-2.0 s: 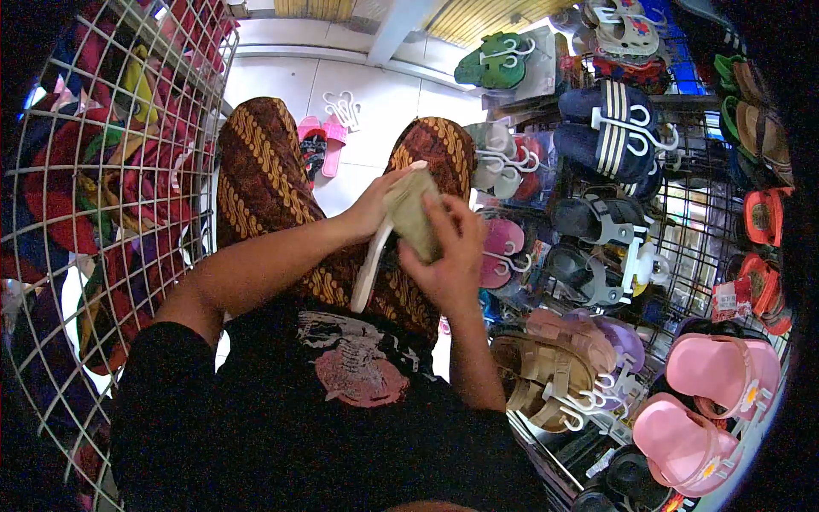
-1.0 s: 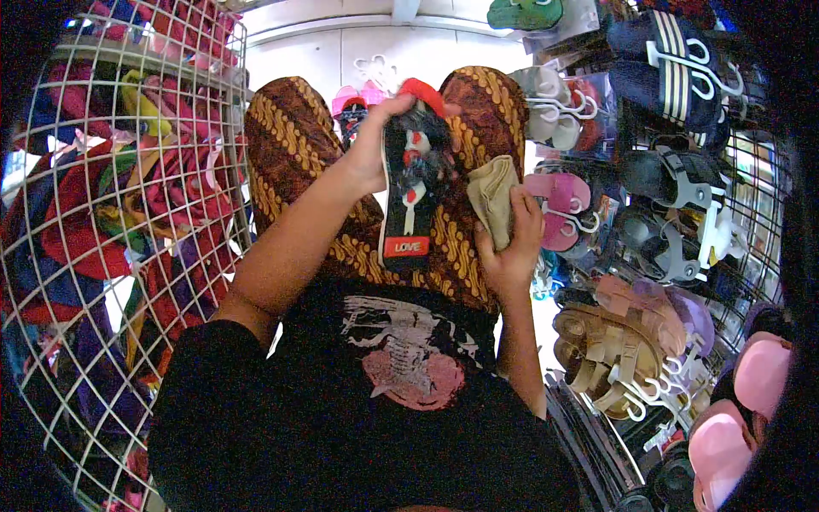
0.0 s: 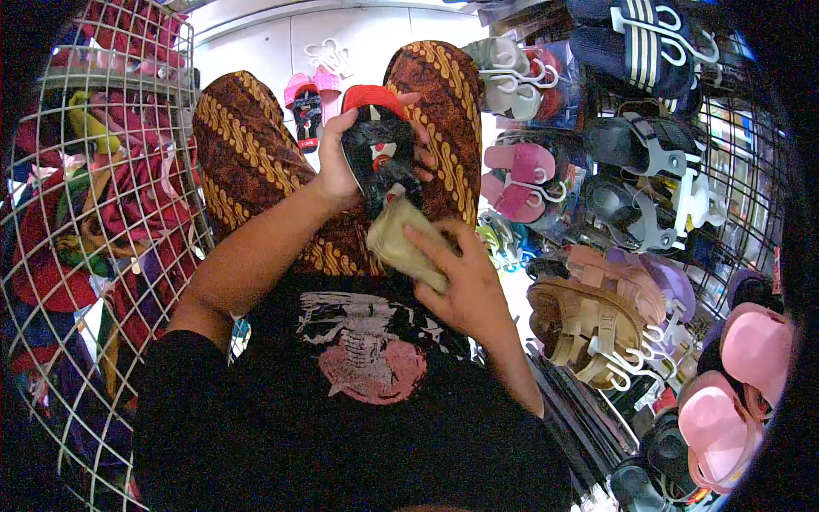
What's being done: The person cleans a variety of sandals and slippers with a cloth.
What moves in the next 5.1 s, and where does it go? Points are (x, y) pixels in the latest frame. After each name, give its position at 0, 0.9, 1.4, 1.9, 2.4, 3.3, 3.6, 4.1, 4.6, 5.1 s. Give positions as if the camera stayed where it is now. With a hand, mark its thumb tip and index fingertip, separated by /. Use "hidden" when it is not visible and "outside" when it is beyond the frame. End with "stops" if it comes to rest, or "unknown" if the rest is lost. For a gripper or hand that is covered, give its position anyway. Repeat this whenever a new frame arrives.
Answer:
black and red LOVE sandal with white sole: (381, 169) (389, 167) (385, 168) (391, 176) (391, 187) (410, 194) (422, 191) (414, 189) (404, 147) (404, 156)
folded beige cloth: (407, 242) (407, 237) (406, 264) (409, 242) (401, 258) (447, 231) (424, 257) (416, 246) (396, 202) (368, 194)
left hand: (351, 105)/(417, 98) (363, 97)/(427, 100) (365, 99)/(426, 100) (380, 120)/(435, 116) (396, 153)/(439, 138) (421, 151)/(441, 143) (401, 159)/(457, 155) (352, 123)/(446, 135) (353, 108)/(428, 131) (358, 113)/(427, 130)
right hand: (427, 287)/(412, 231) (426, 270)/(419, 223) (438, 279)/(421, 238) (429, 265)/(428, 227) (422, 268)/(415, 235) (459, 253)/(466, 214) (439, 270)/(446, 227) (449, 254)/(463, 216) (465, 228)/(455, 202) (442, 224)/(429, 193)

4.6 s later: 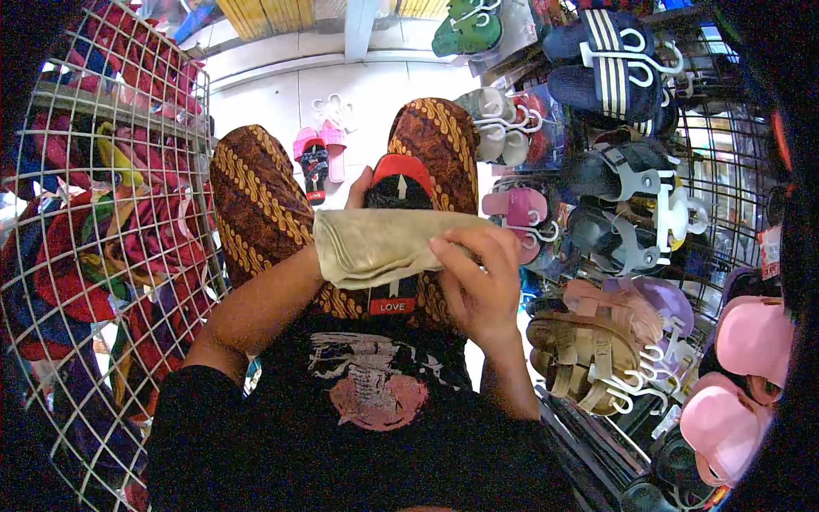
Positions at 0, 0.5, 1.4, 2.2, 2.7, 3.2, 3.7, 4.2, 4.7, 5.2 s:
black and red LOVE sandal with white sole: (399, 198) (399, 206) (395, 282) (391, 233) (398, 231) (398, 234) (398, 232) (383, 212) (375, 201) (376, 202)
folded beige cloth: (390, 246) (367, 239) (409, 214) (360, 142) (408, 128) (405, 124) (424, 119) (447, 138) (400, 238) (397, 233)
left hand: (354, 163)/(420, 183) (358, 168)/(419, 182) (376, 177)/(421, 195) (334, 164)/(408, 167) (336, 168)/(407, 174) (339, 172)/(405, 175) (360, 165)/(418, 184) (377, 156)/(396, 165) (364, 148)/(385, 162) (382, 157)/(400, 173)
right hand: (453, 267)/(440, 243) (433, 265)/(419, 237) (457, 235)/(464, 202) (409, 147)/(403, 112) (425, 146)/(439, 112) (419, 143)/(441, 111) (435, 137)/(457, 119) (455, 157)/(478, 144) (408, 269)/(430, 219) (400, 267)/(419, 216)

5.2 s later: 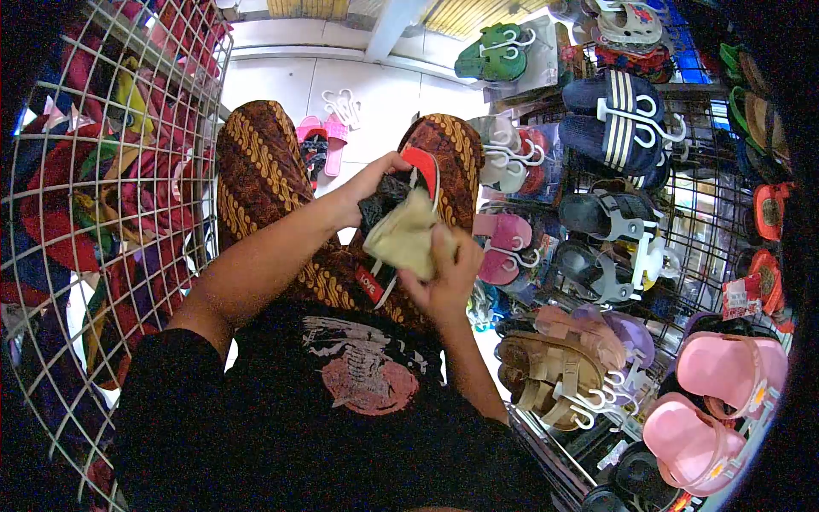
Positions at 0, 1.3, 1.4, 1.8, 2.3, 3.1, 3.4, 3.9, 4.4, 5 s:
black and red LOVE sandal with white sole: (389, 202) (413, 217) (401, 209) (397, 222) (394, 234) (407, 208) (394, 229) (391, 228) (408, 236) (436, 260)
folded beige cloth: (407, 236) (404, 272) (405, 271) (449, 268) (427, 167) (397, 250) (394, 313) (394, 323) (405, 326) (507, 301)
left hand: (404, 162)/(417, 180) (410, 149)/(445, 182) (399, 139)/(443, 166) (395, 139)/(414, 169) (419, 186)/(428, 180) (419, 161)/(431, 183) (412, 155)/(427, 173) (420, 163)/(421, 168) (415, 172)/(416, 166) (436, 221)/(441, 193)
right hand: (402, 268)/(432, 223) (396, 300)/(430, 259) (397, 300)/(430, 259) (419, 301)/(465, 264) (424, 200)/(458, 157) (395, 283)/(423, 232) (408, 349)/(404, 291) (408, 365)/(404, 301) (416, 369)/(410, 299) (501, 333)/(475, 286)

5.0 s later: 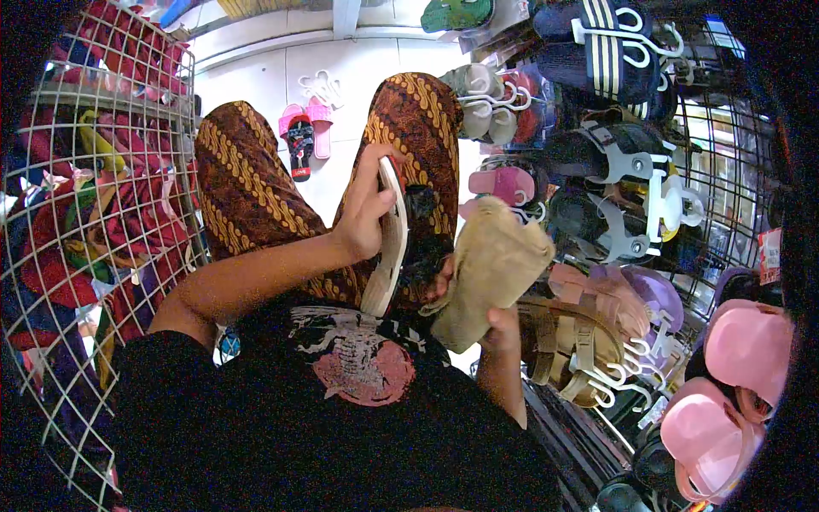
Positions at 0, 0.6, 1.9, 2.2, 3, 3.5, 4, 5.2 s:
black and red LOVE sandal with white sole: (399, 233) (385, 252) (388, 253) (385, 256) (374, 236) (347, 225) (363, 219) (347, 223)
folded beige cloth: (493, 269) (544, 277) (493, 192) (466, 179) (496, 186) (434, 232) (435, 234) (412, 171)
left hand: (389, 190)/(395, 157) (342, 231)/(351, 211) (322, 214)/(339, 215) (313, 210)/(333, 214) (310, 175)/(329, 187) (299, 142)/(317, 158) (343, 160)/(360, 136) (361, 191)/(376, 214)
right hand: (484, 309)/(458, 254) (503, 331)/(514, 211) (477, 184)/(467, 169) (451, 165)/(438, 165) (472, 185)/(463, 162) (421, 282)/(448, 221) (413, 260)/(452, 229) (405, 197)/(446, 157)

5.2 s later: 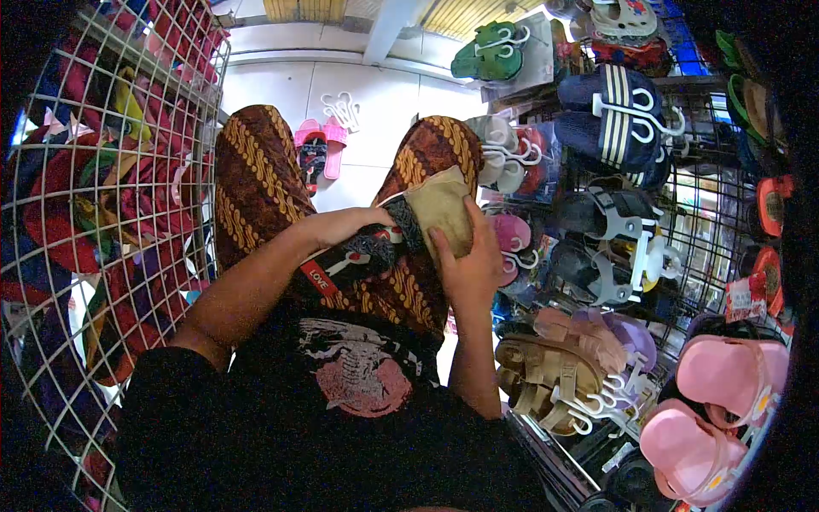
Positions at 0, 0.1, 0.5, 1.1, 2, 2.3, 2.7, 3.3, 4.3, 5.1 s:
black and red LOVE sandal with white sole: (371, 246) (370, 245) (371, 248) (369, 250) (355, 173) (376, 193) (367, 185) (355, 175) (378, 213) (394, 219)
folded beige cloth: (442, 209) (441, 214) (438, 204) (436, 161) (388, 243) (375, 244) (370, 242) (397, 234) (411, 239) (423, 237)
left hand: (391, 219)/(398, 242) (391, 222)/(398, 249) (384, 229)/(391, 247) (394, 241)/(390, 260) (355, 135)/(381, 154) (372, 159)/(397, 174) (364, 153)/(395, 167) (348, 151)/(388, 156) (369, 265)/(402, 213) (401, 298)/(426, 225)
right hand: (433, 231)/(472, 201) (429, 235)/(472, 207) (427, 227)/(459, 219) (429, 158)/(452, 161) (393, 270)/(406, 238) (376, 285)/(376, 243) (377, 280)/(375, 236) (390, 265)/(426, 229) (411, 271)/(434, 218) (405, 249)/(438, 210)

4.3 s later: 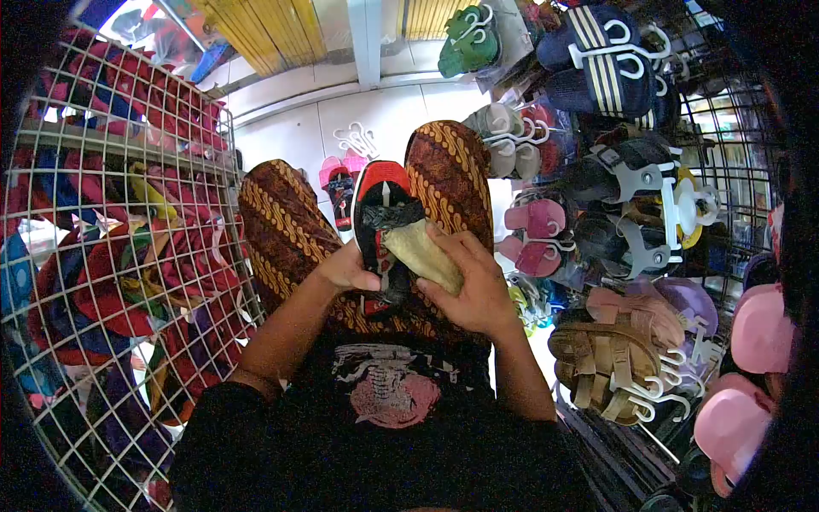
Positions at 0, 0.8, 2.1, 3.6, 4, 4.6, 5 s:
black and red LOVE sandal with white sole: (381, 237) (398, 239) (388, 265) (347, 191) (338, 191) (322, 197) (306, 203)
folded beige cloth: (420, 253) (426, 249) (464, 239) (452, 210) (388, 243) (384, 249) (418, 221)
left hand: (378, 288)/(409, 230) (421, 313)/(433, 236) (402, 220)/(425, 260) (307, 161)/(353, 161) (297, 161)/(350, 155) (266, 175)/(336, 160) (254, 172)/(319, 156)
right hand: (427, 285)/(436, 228) (410, 265)/(437, 219) (454, 262)/(470, 225) (448, 230)/(464, 199) (400, 283)/(386, 236) (401, 281)/(386, 237) (423, 256)/(422, 205)

